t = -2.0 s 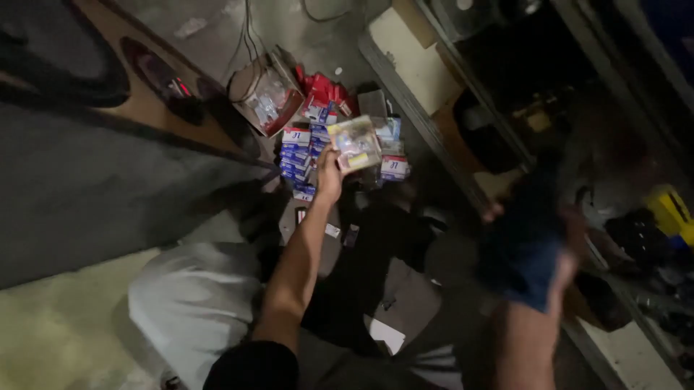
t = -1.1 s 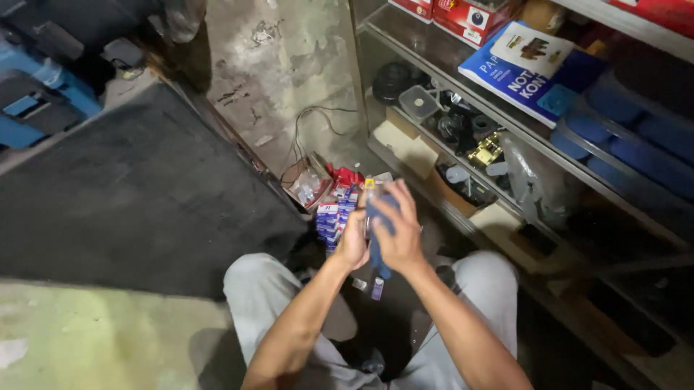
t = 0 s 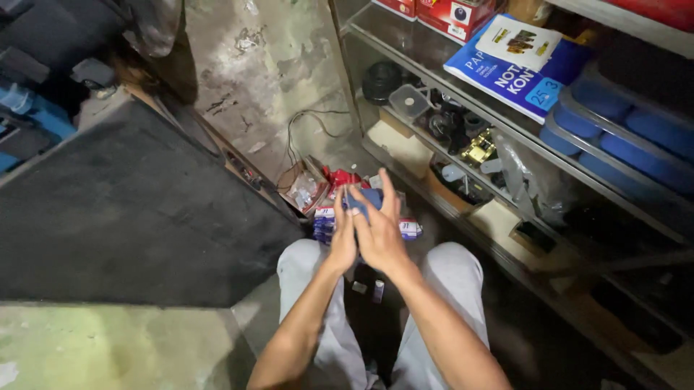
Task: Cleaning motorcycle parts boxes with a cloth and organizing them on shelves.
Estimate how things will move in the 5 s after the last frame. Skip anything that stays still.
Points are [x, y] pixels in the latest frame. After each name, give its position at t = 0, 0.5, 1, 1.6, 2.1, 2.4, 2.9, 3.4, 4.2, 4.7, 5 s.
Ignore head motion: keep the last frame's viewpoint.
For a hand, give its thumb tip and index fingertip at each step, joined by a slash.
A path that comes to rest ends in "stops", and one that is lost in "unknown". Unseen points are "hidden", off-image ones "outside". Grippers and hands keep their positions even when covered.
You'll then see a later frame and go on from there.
yellow and clear blister pack of motorcycle parts: [349, 209] [353, 227] [347, 238] [352, 252] [338, 231] [342, 229] [357, 243] [346, 232] [335, 225] [328, 215] [345, 225]
blue cloth: [367, 203] [379, 224] [379, 232] [371, 233] [383, 236] [386, 234] [392, 240] [391, 242] [384, 240] [364, 253] [375, 236]
left hand: [346, 207]/[338, 183] [352, 228]/[358, 218] [338, 232]/[346, 226] [342, 238]/[351, 226] [310, 218]/[345, 218] [333, 246]/[345, 219] [346, 253]/[353, 220] [335, 241]/[337, 218] [331, 218]/[319, 204] [325, 214]/[311, 204] [344, 227]/[328, 210]
right hand: [356, 211]/[351, 188] [368, 207]/[366, 201] [366, 219]/[363, 212] [357, 226]/[356, 219] [370, 215]/[368, 208] [376, 213]/[373, 206] [377, 223]/[374, 215] [374, 229]/[371, 221] [372, 218]/[371, 210] [355, 225]/[360, 223] [367, 213]/[371, 212]

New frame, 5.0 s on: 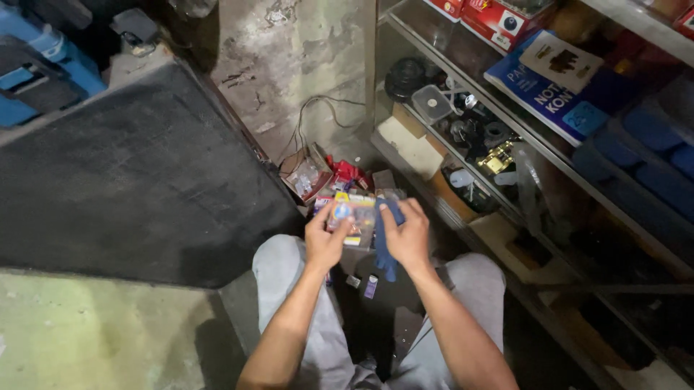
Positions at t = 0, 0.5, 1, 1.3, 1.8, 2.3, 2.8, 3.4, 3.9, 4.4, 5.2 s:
yellow and clear blister pack of motorcycle parts: [354, 220] [332, 206] [335, 206] [323, 202] [336, 208] [346, 218] [334, 213] [351, 224] [349, 229] [333, 222] [343, 228]
blue cloth: [386, 235] [369, 254] [371, 247] [357, 260] [367, 254] [384, 235] [363, 267] [379, 242] [366, 260] [356, 252] [364, 255]
left hand: [353, 222]/[338, 203] [331, 204]/[318, 194] [331, 203]/[320, 193] [305, 199]/[301, 197] [335, 222]/[339, 198] [342, 233]/[356, 204] [327, 220]/[338, 202] [354, 224]/[359, 224] [338, 210]/[363, 220] [298, 210]/[335, 202] [327, 209]/[328, 192]
right hand: [380, 211]/[384, 210] [361, 230]/[366, 228] [365, 224]/[370, 221] [347, 237]/[351, 231] [366, 222]/[367, 220] [381, 208]/[386, 210] [355, 237]/[360, 236] [370, 220]/[375, 215] [356, 229]/[360, 223] [346, 250]/[348, 245] [354, 237]/[355, 230]

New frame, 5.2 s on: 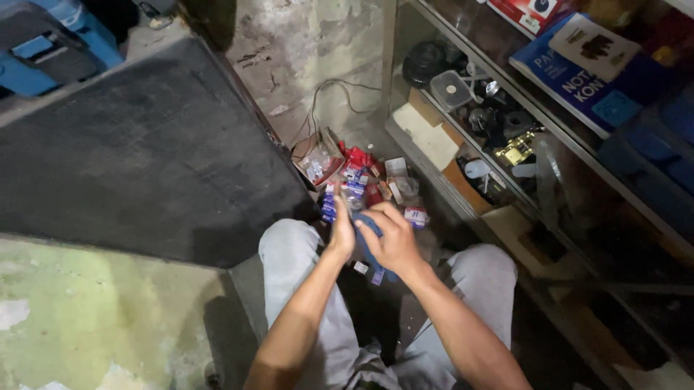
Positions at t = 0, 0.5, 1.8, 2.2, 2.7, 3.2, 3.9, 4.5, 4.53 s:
yellow and clear blister pack of motorcycle parts: [348, 211] [370, 221] [363, 256] [344, 221] [356, 210] [348, 206] [366, 231] [373, 232] [374, 231]
blue cloth: [369, 238] [385, 235] [396, 249] [400, 233] [392, 233] [391, 244] [402, 239] [407, 221] [406, 221]
left hand: [333, 191]/[334, 175] [360, 203]/[363, 182] [373, 252]/[371, 255] [339, 231]/[364, 212] [341, 211]/[346, 202] [338, 201]/[332, 193] [379, 236]/[362, 204] [377, 236]/[357, 190] [374, 232]/[357, 192]
right hand: [359, 220]/[361, 213] [376, 209]/[377, 205] [376, 232]/[375, 226] [385, 212]/[386, 205] [383, 206]/[383, 202] [374, 226]/[375, 220] [385, 217]/[383, 209] [399, 196]/[397, 193] [395, 195]/[394, 193]

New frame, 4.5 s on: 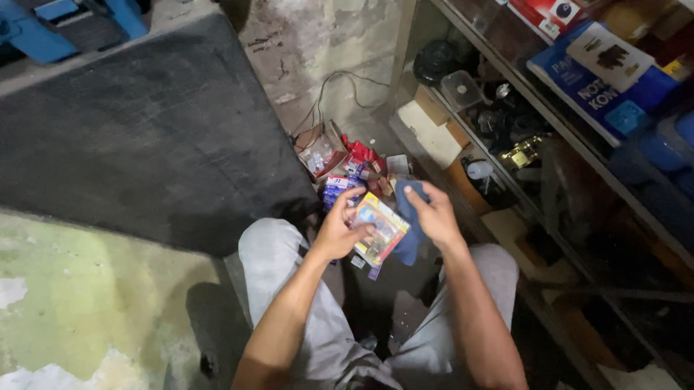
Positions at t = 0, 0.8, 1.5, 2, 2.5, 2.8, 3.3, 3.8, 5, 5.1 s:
yellow and clear blister pack of motorcycle parts: [376, 229] [364, 215] [374, 223] [368, 218] [360, 203] [355, 200] [366, 201] [366, 223] [344, 194] [344, 195]
blue cloth: [409, 221] [379, 221] [390, 218] [380, 226] [366, 236] [364, 237] [362, 239] [378, 225] [359, 241] [361, 240]
left hand: [377, 230]/[362, 189] [352, 202]/[365, 196] [381, 219]/[375, 198] [371, 215]/[372, 196] [348, 203]/[351, 191] [333, 199]/[358, 193] [342, 198]/[369, 203] [367, 204]/[375, 193] [333, 192]/[346, 180] [343, 194]/[338, 177]
right hand: [400, 195]/[399, 192] [370, 194]/[376, 190] [387, 190]/[388, 190] [378, 197]/[381, 195] [361, 207]/[366, 205] [355, 209]/[360, 208] [358, 209]/[363, 208] [376, 198]/[379, 197] [349, 216]/[352, 210] [351, 216]/[353, 210]

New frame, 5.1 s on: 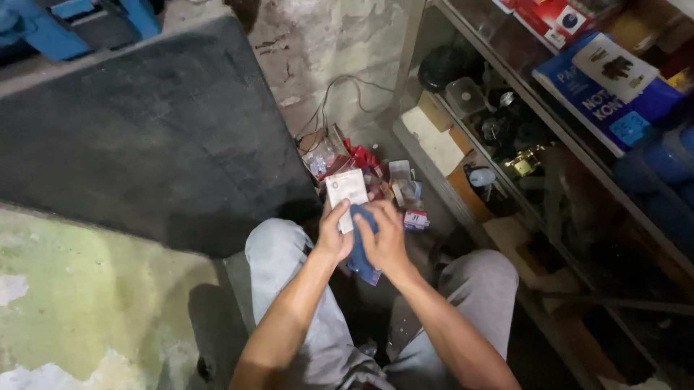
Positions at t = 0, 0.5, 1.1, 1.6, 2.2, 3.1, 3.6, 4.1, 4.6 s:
yellow and clear blister pack of motorcycle parts: [347, 197] [356, 206] [362, 221] [367, 225] [370, 223] [353, 212] [332, 192] [345, 190] [338, 190]
blue cloth: [363, 243] [368, 246] [378, 233] [388, 232] [394, 224] [389, 239] [384, 231] [361, 225] [365, 250]
left hand: [346, 196]/[342, 179] [352, 217]/[346, 188] [378, 229]/[369, 192] [376, 242]/[379, 205] [373, 244]/[377, 197] [337, 223]/[351, 193] [324, 205]/[326, 168] [338, 190]/[336, 177] [323, 182]/[339, 176]
right hand: [354, 218]/[357, 212] [361, 212]/[364, 207] [374, 202]/[376, 197] [384, 202]/[384, 200] [396, 194]/[398, 190] [390, 200]/[387, 203] [385, 203]/[383, 204] [353, 220]/[359, 213] [351, 232]/[356, 225]

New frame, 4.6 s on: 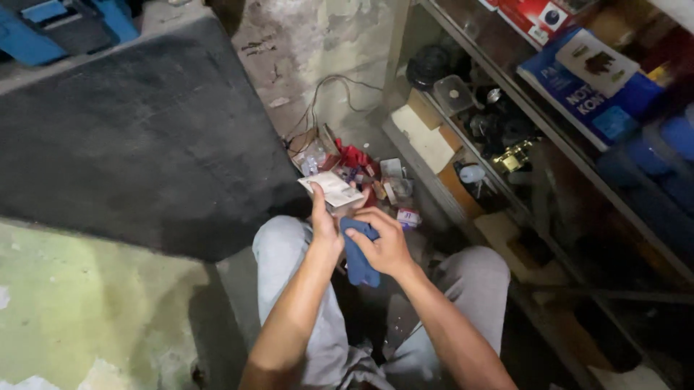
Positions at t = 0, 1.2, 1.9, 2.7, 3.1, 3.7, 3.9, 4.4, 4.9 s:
yellow and clear blister pack of motorcycle parts: [332, 190] [360, 183] [340, 196] [352, 211] [326, 198] [332, 199] [326, 201] [346, 213] [357, 227]
blue cloth: [360, 250] [378, 227] [398, 230] [363, 234] [367, 233] [359, 254] [374, 220] [377, 241] [387, 242]
left hand: [316, 182]/[332, 176] [339, 196]/[328, 183] [334, 200]/[352, 169] [341, 191]/[360, 207] [289, 180]/[322, 179] [318, 193]/[332, 199] [311, 203]/[337, 176] [337, 227]/[350, 213] [354, 238]/[360, 231]
right hand: [346, 232]/[350, 225] [384, 199]/[390, 195] [397, 195]/[400, 197] [361, 222]/[357, 210] [364, 226]/[358, 216] [358, 228]/[353, 220] [370, 214]/[370, 206] [377, 212]/[373, 209] [383, 214]/[382, 214]

